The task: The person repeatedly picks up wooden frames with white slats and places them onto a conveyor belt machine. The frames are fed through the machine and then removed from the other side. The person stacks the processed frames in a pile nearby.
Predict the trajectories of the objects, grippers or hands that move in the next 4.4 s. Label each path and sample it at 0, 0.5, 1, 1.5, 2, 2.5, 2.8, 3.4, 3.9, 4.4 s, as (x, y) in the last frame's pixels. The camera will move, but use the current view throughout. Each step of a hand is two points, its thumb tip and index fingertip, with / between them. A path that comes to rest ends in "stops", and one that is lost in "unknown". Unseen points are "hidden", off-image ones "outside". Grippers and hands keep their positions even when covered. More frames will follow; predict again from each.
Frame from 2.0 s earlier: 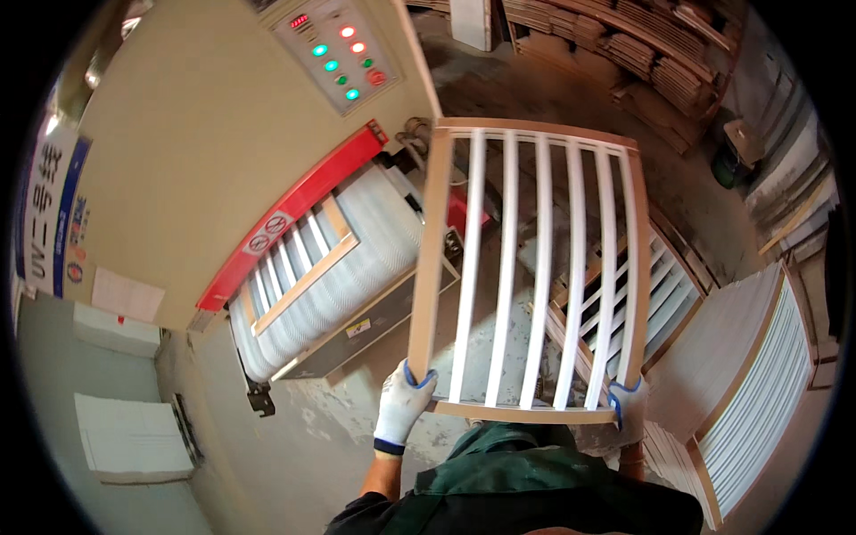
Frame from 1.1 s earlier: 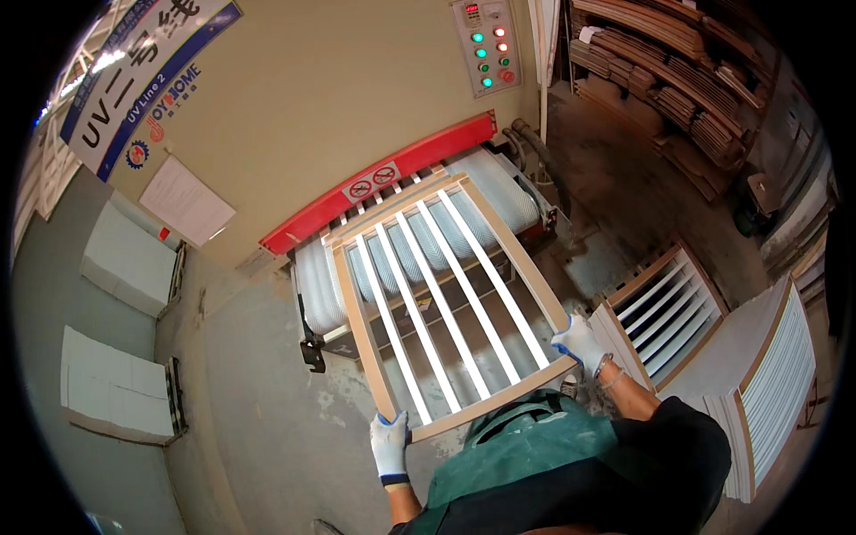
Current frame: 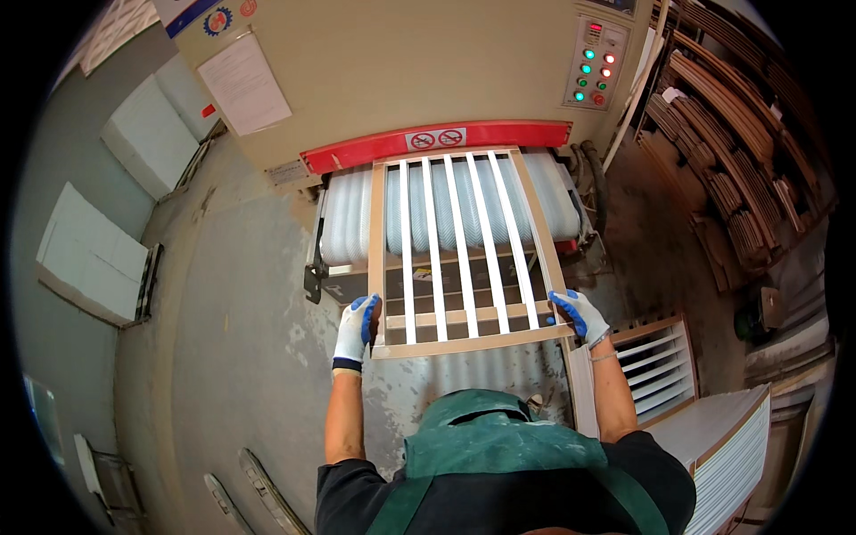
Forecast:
wooden frame with white slats: (461, 245) (468, 251) (459, 286) (457, 295) (455, 298) (455, 297) (458, 289) (457, 261) (441, 250) (481, 197)
left hand: (377, 298)/(379, 309) (391, 335)/(383, 338) (381, 378)/(369, 381) (381, 388)/(367, 390) (381, 392)/(367, 396) (379, 390)/(364, 393) (384, 382)/(369, 384) (382, 348)/(366, 349) (367, 315)/(363, 320) (560, 311)/(557, 293)
right hand: (558, 295)/(555, 296) (554, 311)/(553, 311) (550, 358)/(548, 359) (545, 372)/(546, 372) (542, 378)/(543, 377) (541, 376)/(543, 376) (547, 362)/(547, 362) (545, 326)/(542, 326) (574, 359)/(565, 358) (589, 422)/(579, 417)

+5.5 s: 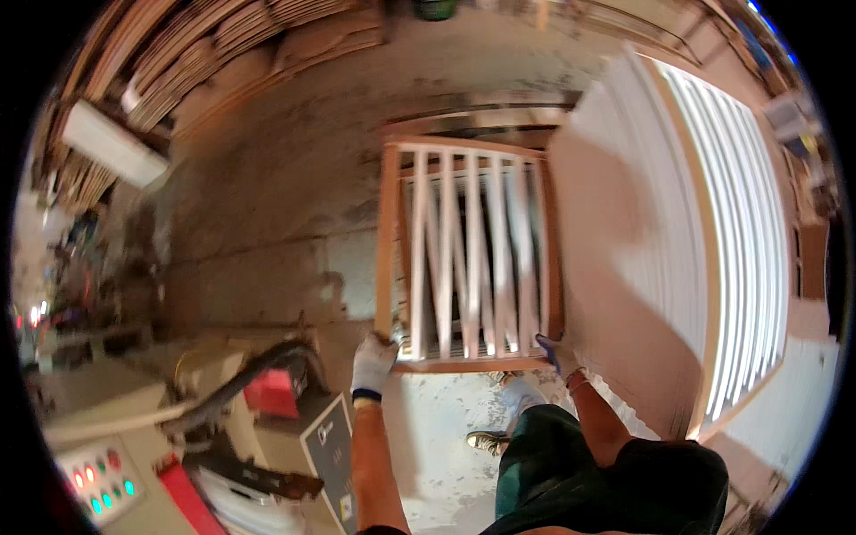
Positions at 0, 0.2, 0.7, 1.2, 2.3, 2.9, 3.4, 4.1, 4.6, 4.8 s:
wooden frame with white slats: (469, 257) (435, 286) outside hidden hidden hidden hidden hidden hidden hidden
wooden frame with white slats: (469, 251) (470, 243) (390, 356) outside outside outside outside outside stops
left hand: (397, 342)/(382, 340) (393, 338)/(376, 336) (383, 527)/(368, 524) outside outside outside outside outside outside outside
right hand: (542, 343)/(549, 331) (550, 338)/(549, 338) (564, 383)/(562, 373) (485, 519)/(477, 501) outside outside outside outside outside outside

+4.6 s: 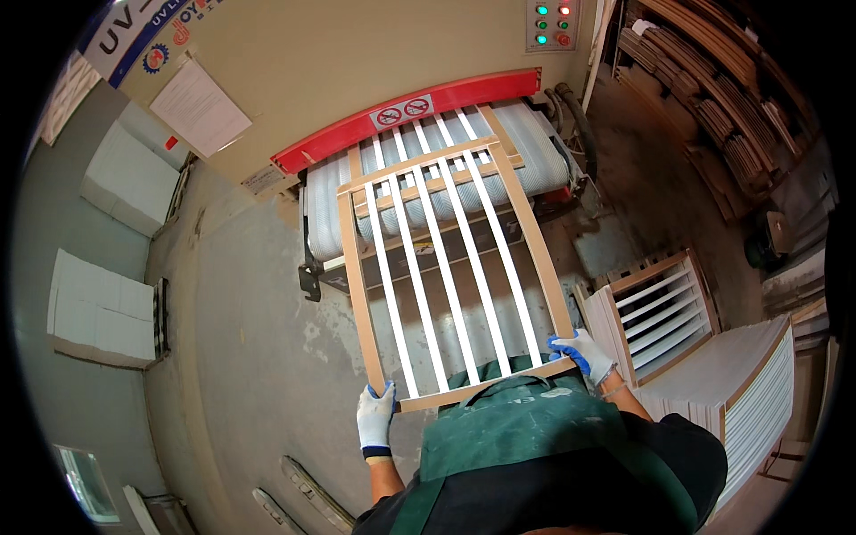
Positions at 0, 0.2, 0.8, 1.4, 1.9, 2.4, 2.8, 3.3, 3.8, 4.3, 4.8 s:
wooden frame with white slats: (449, 267) (450, 268) (448, 267) (443, 246) (444, 227) (444, 181) stops
wooden frame with white slats: hidden hidden hidden hidden hidden hidden hidden hidden (712, 265) (716, 219) (655, 228)
wooden frame with white slats: (661, 316) (661, 316) (661, 316) (661, 316) (661, 316) (661, 316) (661, 316) (662, 316) (675, 300) (664, 260) (539, 239)
left hand: (393, 385)/(383, 390) (394, 386)/(384, 391) (391, 383)/(380, 388) (386, 356)/(364, 356) (371, 324)/(367, 332) (327, 323)/(333, 311) (560, 320)/(546, 308) (595, 303)/(589, 292) (633, 268)/(626, 261) (597, 275)/(583, 267) (465, 367)/(451, 368)
right hand: (553, 341)/(553, 341) (553, 342)/(552, 343) (552, 337)/(553, 339) (550, 302)/(547, 306) (559, 288)/(548, 285) (607, 347)/(596, 348) (623, 372)/(617, 372) (630, 378)/(627, 382) (635, 377)/(632, 379) (661, 375)/(655, 377) (627, 329)/(630, 322)

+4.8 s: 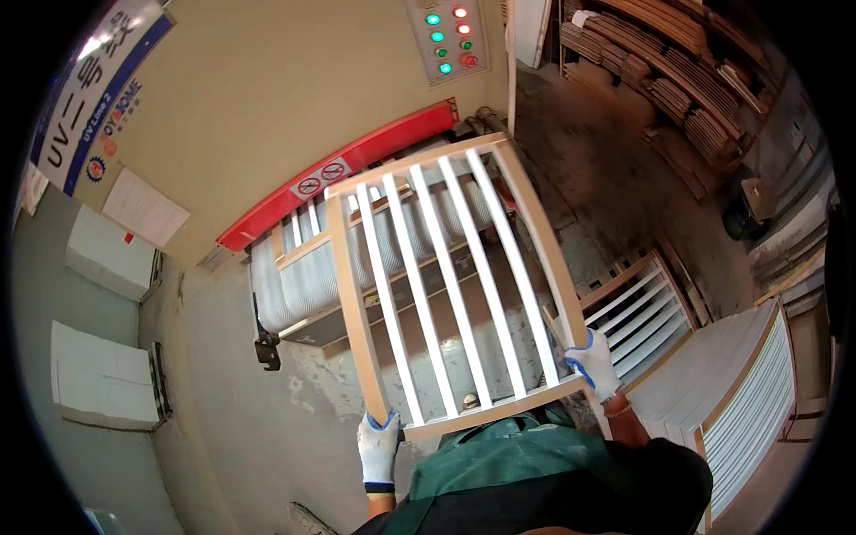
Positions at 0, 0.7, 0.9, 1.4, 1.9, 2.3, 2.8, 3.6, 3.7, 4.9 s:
wooden frame with white slats: (452, 288) (306, 325) (288, 330) (284, 310) (272, 294) stops
wooden frame with white slats: (452, 282) (386, 297) (383, 290) (384, 273) (383, 277) (381, 303) (385, 324) (388, 326) (388, 326) (393, 301)
left hand: (399, 417)/(389, 418) (347, 415)/(344, 422) (338, 401)/(342, 412) (317, 373)/(325, 379) (328, 374)/(330, 380) (335, 411)/(328, 412) (342, 433)/(335, 436) (347, 437)/(339, 440) (346, 438)/(339, 441) (335, 406)/(324, 412)
right hand: (568, 354)/(573, 344) (492, 340)/(496, 337) (485, 324)/(488, 322) (496, 298)/(488, 297) (481, 310)/(480, 310) (485, 349)/(484, 350) (492, 379)/(491, 375) (494, 386)/(495, 382) (493, 386)/(495, 382) (482, 344)/(482, 344)

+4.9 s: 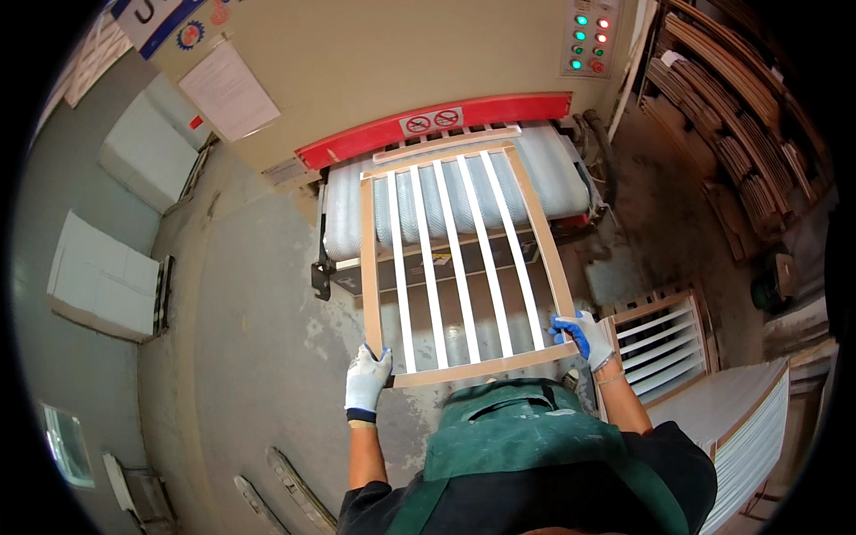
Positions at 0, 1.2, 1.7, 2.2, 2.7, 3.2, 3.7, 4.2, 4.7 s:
wooden frame with white slats: (460, 259) (440, 153) (440, 153) (440, 153) (440, 153) (440, 153) (440, 153) (440, 153) hidden
wooden frame with white slats: hidden hidden hidden hidden (710, 319) (731, 268) (738, 287) (612, 258) (557, 219)
wooden frame with white slats: (658, 350) (658, 350) (658, 350) (659, 346) (671, 335) (670, 287) (627, 262) (526, 253) (501, 228)
left hand: (388, 350)/(371, 355) (431, 252)/(412, 243) (597, 328)/(593, 306) (598, 325)/(595, 314) (627, 298)/(625, 287) (617, 281)/(606, 271) (526, 366)/(512, 366) (434, 359)/(428, 367) (404, 318)/(400, 330)
right hand: (558, 318)/(555, 319) (611, 371)/(602, 372) (628, 393)/(621, 394) (606, 407)/(600, 411) (627, 396)/(622, 397) (631, 397)/(632, 399) (657, 341)/(659, 332) (588, 303)/(592, 303) (559, 280)/(562, 279)

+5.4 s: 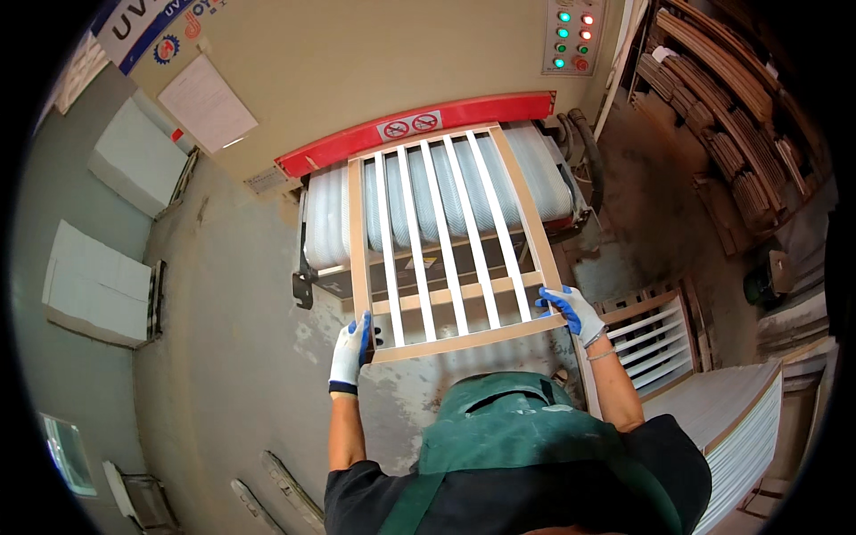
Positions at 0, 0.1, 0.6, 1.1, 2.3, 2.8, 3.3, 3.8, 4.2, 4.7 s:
wooden frame with white slats: (448, 235) (446, 236) (438, 264) (439, 275) (432, 284) (433, 276) (434, 251) (414, 240) (457, 193) (457, 193)
left hand: (365, 317)/(372, 328) (369, 324)/(375, 336) (367, 369)/(360, 376) (365, 382)/(355, 387) (362, 390)/(357, 397) (368, 378)/(359, 384) (365, 353)/(351, 355) (347, 315)/(343, 323) (435, 251)/(418, 241) (585, 334)/(577, 313)
right hand: (545, 291)/(540, 291) (543, 294)/(540, 294) (537, 340)/(538, 334) (533, 359)/(532, 353) (528, 369)/(531, 362) (533, 353)/(535, 348) (527, 319)/(528, 318) (560, 323)/(547, 322) (604, 373)/(594, 373) (617, 404)/(610, 403)

